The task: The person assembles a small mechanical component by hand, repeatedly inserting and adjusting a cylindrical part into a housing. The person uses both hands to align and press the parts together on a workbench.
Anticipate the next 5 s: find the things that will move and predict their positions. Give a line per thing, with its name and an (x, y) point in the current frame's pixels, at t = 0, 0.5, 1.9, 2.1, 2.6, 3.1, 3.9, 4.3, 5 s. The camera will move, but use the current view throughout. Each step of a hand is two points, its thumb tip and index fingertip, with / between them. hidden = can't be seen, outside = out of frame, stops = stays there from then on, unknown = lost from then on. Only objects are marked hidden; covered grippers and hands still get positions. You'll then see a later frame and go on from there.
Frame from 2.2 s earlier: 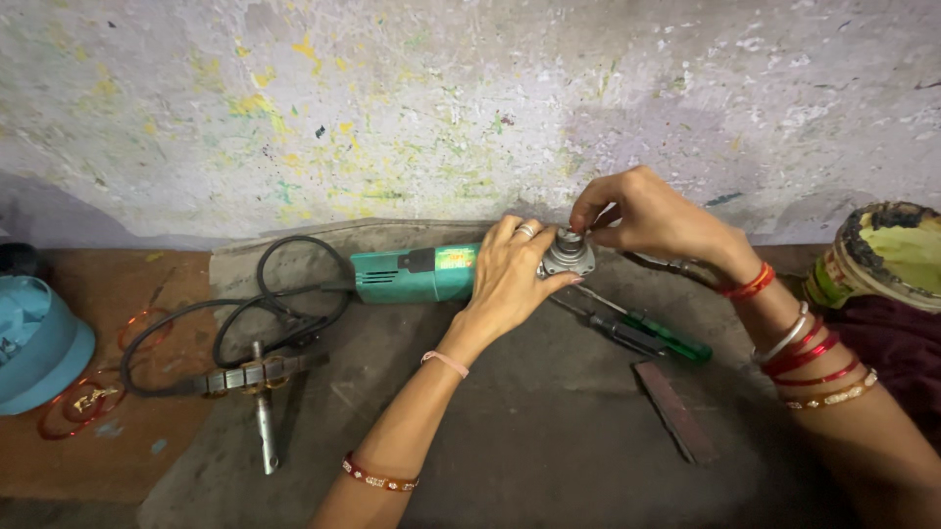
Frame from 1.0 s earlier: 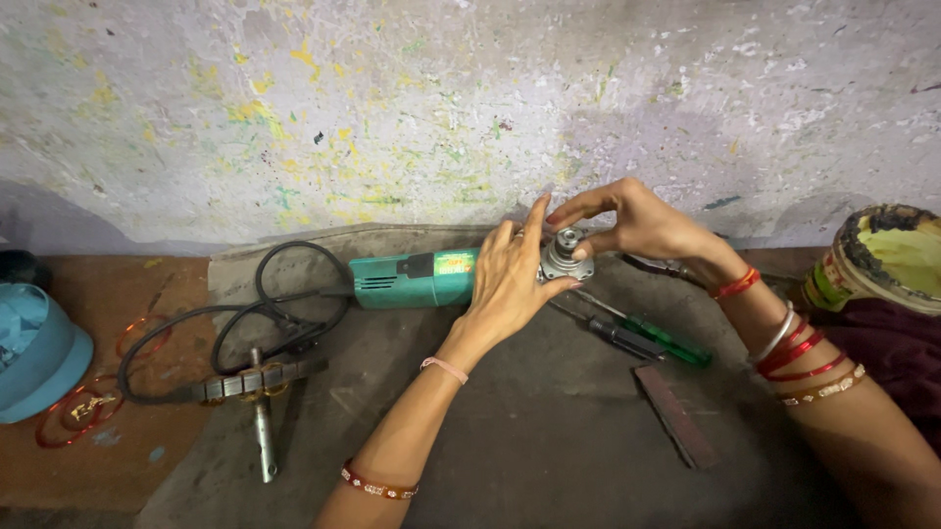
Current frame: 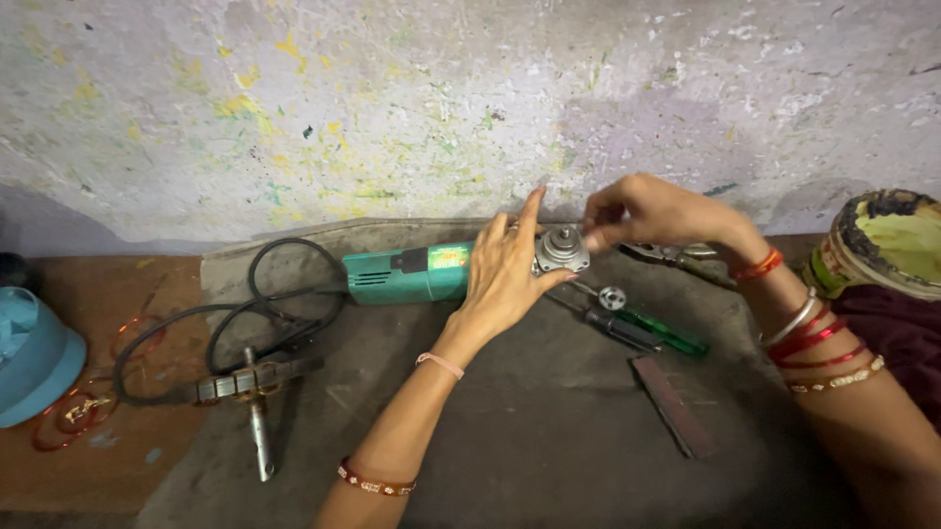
round silver lock nut with holes: (612, 298) hidden (566, 228) stops
left hand: (568, 281)/(534, 186) (571, 274)/(553, 216) (569, 262)/(535, 196) (569, 260)/(536, 194) (569, 262)/(535, 195) (568, 262)/(534, 194) (568, 261)/(535, 192) (567, 260)/(536, 193) (561, 264)/(534, 193)
right hand: (591, 250)/(587, 235) (616, 320)/(602, 287) (578, 244)/(551, 215) (578, 248)/(557, 211) (574, 251)/(543, 217) (578, 248)/(549, 221) (573, 250)/(554, 219) (574, 254)/(542, 216) (580, 265)/(588, 226)

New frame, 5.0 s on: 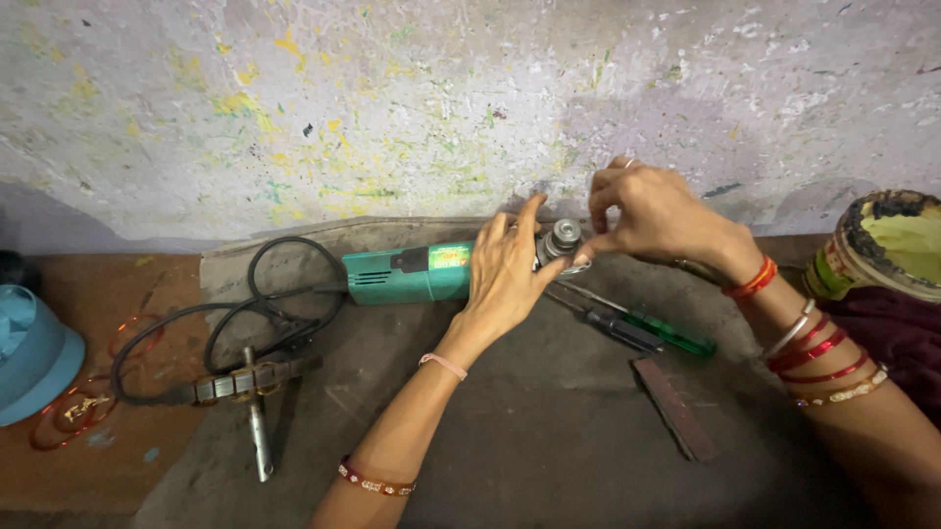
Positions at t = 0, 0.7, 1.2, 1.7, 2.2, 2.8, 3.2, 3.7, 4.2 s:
right hand: (582, 264)/(591, 225) (587, 283)/(564, 221) (598, 271)/(620, 240) (571, 258)/(544, 228) (575, 262)/(548, 225) (571, 256)/(553, 221) (564, 263)/(570, 214) (572, 254)/(555, 224) (575, 263)/(543, 230)

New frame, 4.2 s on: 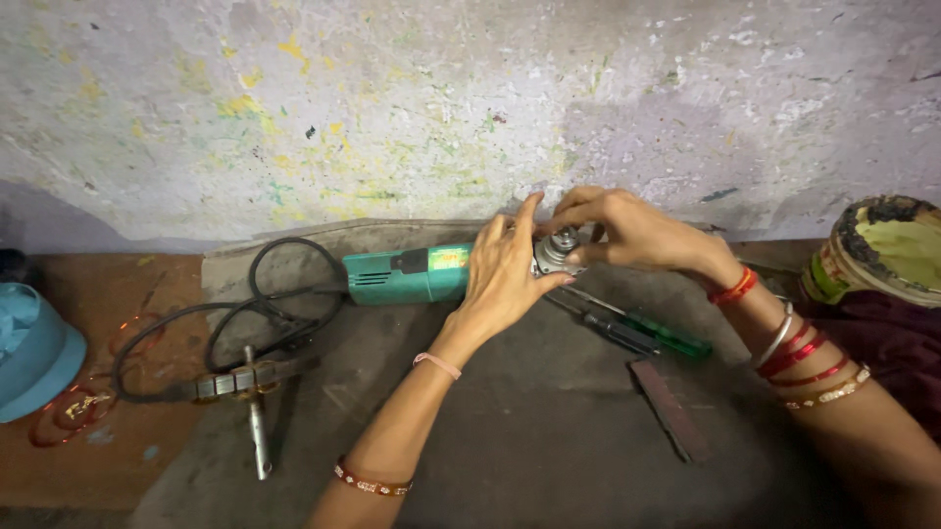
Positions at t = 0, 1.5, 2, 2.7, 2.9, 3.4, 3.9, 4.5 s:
right hand: (570, 265)/(539, 232) (572, 265)/(540, 233) (537, 256)/(587, 236) (567, 260)/(542, 234) (554, 256)/(573, 225) (565, 255)/(557, 224) (559, 269)/(559, 228) (565, 264)/(559, 226)

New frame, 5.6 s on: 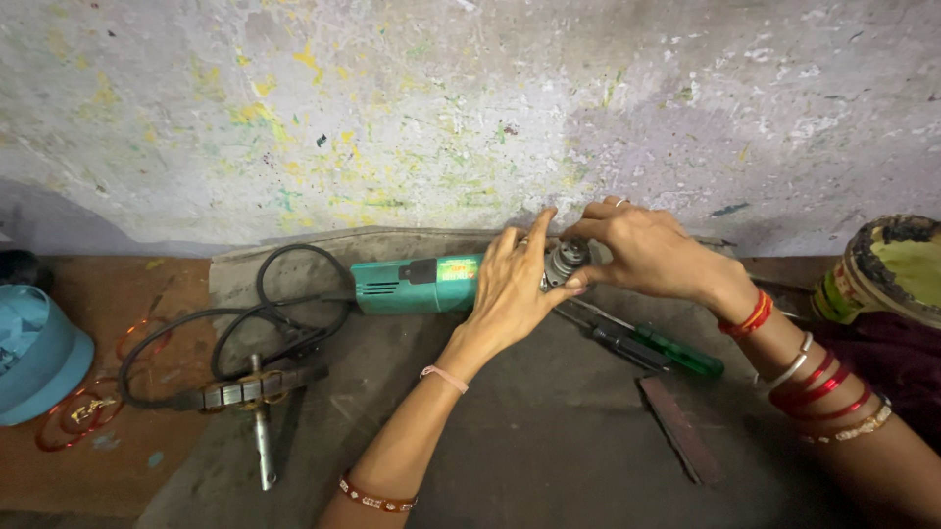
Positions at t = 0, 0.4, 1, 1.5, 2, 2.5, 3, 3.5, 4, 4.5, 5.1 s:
right hand: (581, 286)/(566, 231) (579, 272)/(568, 237) (574, 236)/(555, 199) (569, 274)/(575, 234) (563, 275)/(582, 236) (574, 268)/(564, 233) (574, 275)/(560, 233) (574, 271)/(567, 238) (577, 275)/(557, 237) (556, 270)/(575, 231) (583, 275)/(559, 245)

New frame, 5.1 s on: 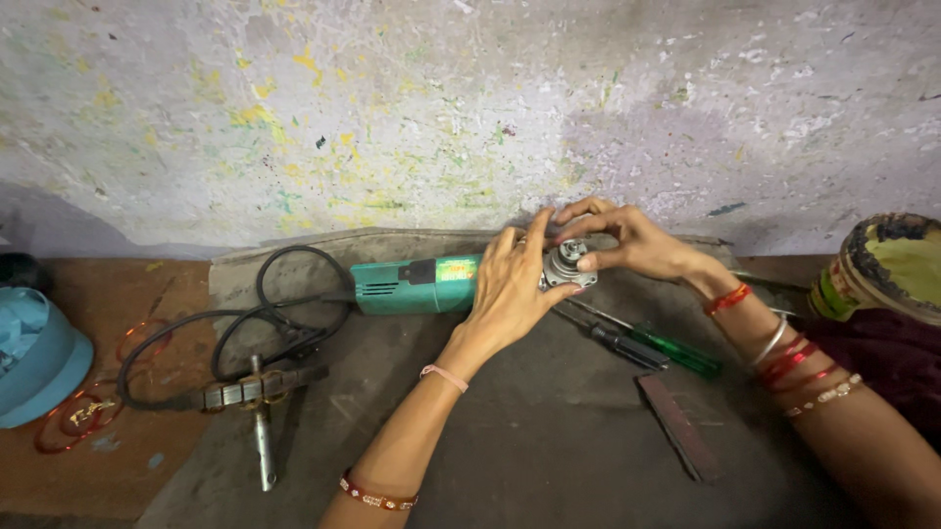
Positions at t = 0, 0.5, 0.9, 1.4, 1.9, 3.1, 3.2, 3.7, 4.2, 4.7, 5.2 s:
left hand: (578, 291)/(543, 205) (577, 290)/(542, 206) (574, 291)/(542, 204) (574, 290)/(542, 208) (577, 289)/(540, 207) (575, 287)/(540, 206) (574, 288)/(545, 212) (572, 289)/(547, 242) (573, 290)/(556, 233) (573, 290)/(551, 248) (575, 285)/(560, 223)
right hand: (579, 275)/(556, 245) (579, 277)/(552, 244) (565, 278)/(565, 237) (575, 276)/(555, 227) (585, 228)/(567, 209) (587, 263)/(563, 208) (582, 259)/(560, 210) (593, 270)/(567, 218) (600, 273)/(568, 215) (598, 280)/(564, 219) (636, 229)/(581, 232)

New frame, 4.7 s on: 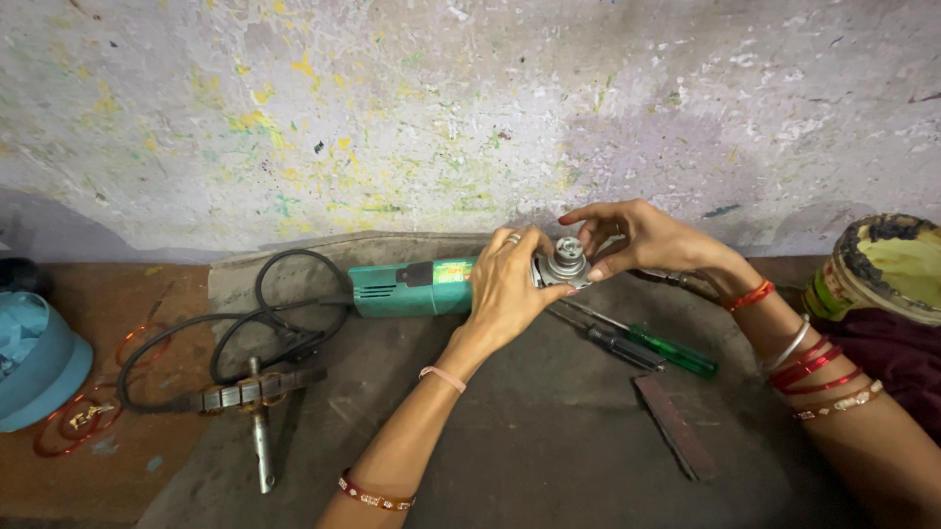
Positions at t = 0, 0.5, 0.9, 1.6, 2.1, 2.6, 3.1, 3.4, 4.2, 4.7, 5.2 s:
round silver lock nut with holes: (568, 245) (568, 245) (568, 245) (568, 245) (568, 245) (568, 250) (565, 254) (546, 266) (544, 268) (543, 264) (528, 230)
round metal flange washer: (566, 256) (566, 256) (566, 256) (566, 256) (566, 256) (566, 256) (574, 259) (572, 258) (585, 248) (602, 242) (597, 242)
left hand: (568, 292)/(547, 251) (570, 287)/(555, 226) (569, 290)/(554, 230) (565, 276)/(544, 259) (562, 283)/(548, 246) (568, 270)/(558, 242) (558, 259)/(551, 244) (556, 283)/(550, 231) (560, 280)/(555, 220) (551, 281)/(541, 212) (526, 225)/(522, 203)
right hand: (593, 283)/(560, 223) (630, 232)/(576, 235) (624, 248)/(566, 236) (640, 245)/(605, 225) (624, 251)/(584, 232) (624, 248)/(586, 241) (575, 270)/(575, 240) (570, 270)/(570, 245) (589, 250)/(581, 239) (611, 244)/(598, 236) (594, 253)/(606, 228)

